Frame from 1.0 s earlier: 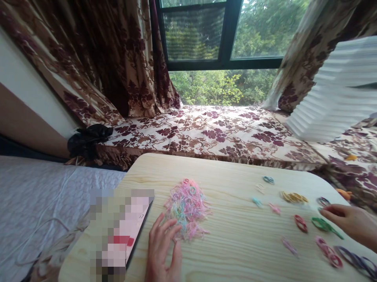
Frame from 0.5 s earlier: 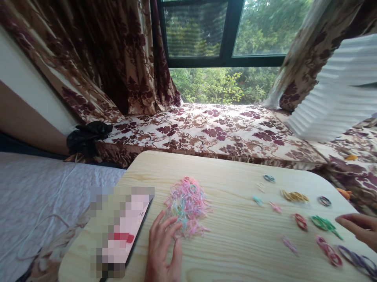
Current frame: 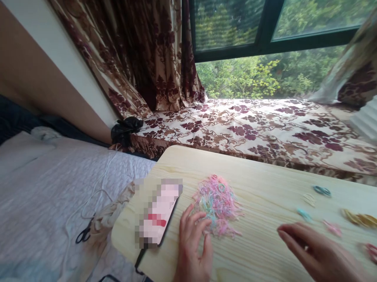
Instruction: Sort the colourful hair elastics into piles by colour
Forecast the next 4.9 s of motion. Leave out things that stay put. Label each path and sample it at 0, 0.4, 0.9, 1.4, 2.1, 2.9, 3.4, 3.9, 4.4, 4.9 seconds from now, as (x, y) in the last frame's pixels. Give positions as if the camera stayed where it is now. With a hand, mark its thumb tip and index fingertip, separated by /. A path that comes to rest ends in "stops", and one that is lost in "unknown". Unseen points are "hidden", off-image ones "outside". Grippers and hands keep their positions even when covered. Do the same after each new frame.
green hair elastic: (221, 187) (221, 187) (223, 188) (224, 189) (243, 196) (354, 243) outside hidden hidden hidden
right hand: (276, 233)/(278, 238) (233, 196)/(230, 202) (225, 183)/(218, 183) (229, 186)/(225, 190) (246, 191)/(242, 196) unknown

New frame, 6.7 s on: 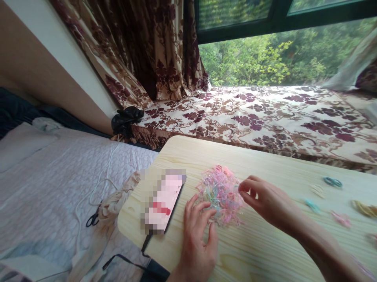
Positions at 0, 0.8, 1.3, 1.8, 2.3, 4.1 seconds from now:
green hair elastic: hidden (248, 210) (253, 208) (259, 207) hidden hidden
right hand: (241, 190)/(240, 197) (254, 206)/(253, 213) (255, 205)/(256, 212) (266, 205)/(259, 209) unknown

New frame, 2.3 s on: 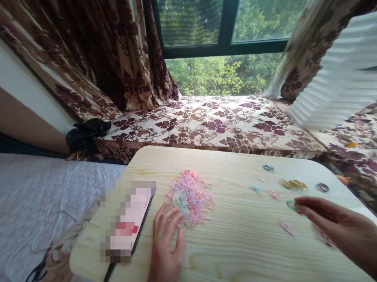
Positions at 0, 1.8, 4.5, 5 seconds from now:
left hand: (177, 226)/(184, 216) (178, 226)/(184, 215) (179, 174)/(183, 175) unknown

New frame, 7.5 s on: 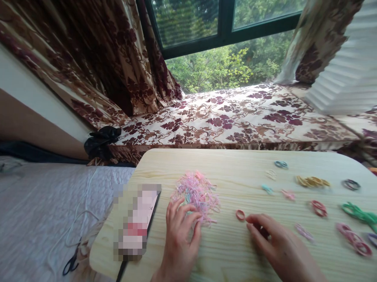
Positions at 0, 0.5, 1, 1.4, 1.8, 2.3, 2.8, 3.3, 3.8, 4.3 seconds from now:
red hair elastic: (240, 215) (242, 220) (319, 207) (319, 207) hidden hidden hidden hidden hidden hidden
left hand: (193, 219)/(202, 217) (193, 227)/(203, 222) (193, 226)/(202, 222) (193, 226)/(201, 222) (191, 226)/(200, 220) (185, 224)/(194, 214) (180, 225)/(188, 216) stops
right hand: (247, 224)/(244, 224) (244, 217)/(241, 226) (325, 206)/(320, 206) (323, 200)/(317, 207) (289, 210)/(287, 208) (215, 218)/(214, 222) (217, 190)/(216, 193) (216, 187)/(215, 192) (223, 191)/(218, 195) (217, 189)/(215, 191)

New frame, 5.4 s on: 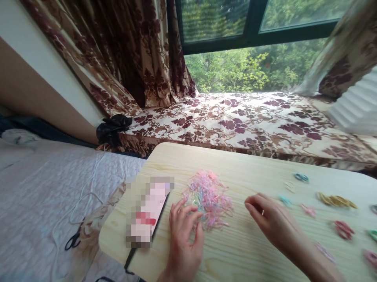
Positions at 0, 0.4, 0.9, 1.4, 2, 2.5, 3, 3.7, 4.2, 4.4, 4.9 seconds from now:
small light blue elastic: (246, 204) (290, 203) (293, 203) (286, 201) hidden hidden hidden hidden hidden hidden hidden
small pink elastic: hidden hidden hidden (227, 225) (227, 225) (229, 226) (239, 224) (346, 226) (324, 215) (320, 215) hidden
right hand: (247, 201)/(248, 210) (293, 204)/(291, 209) (297, 202)/(295, 208) (253, 220)/(254, 225) (233, 228)/(231, 230) (232, 224)/(235, 236) (244, 229)/(243, 240) (346, 230)/(339, 231) (327, 215)/(322, 220) (326, 215)/(322, 220) unknown

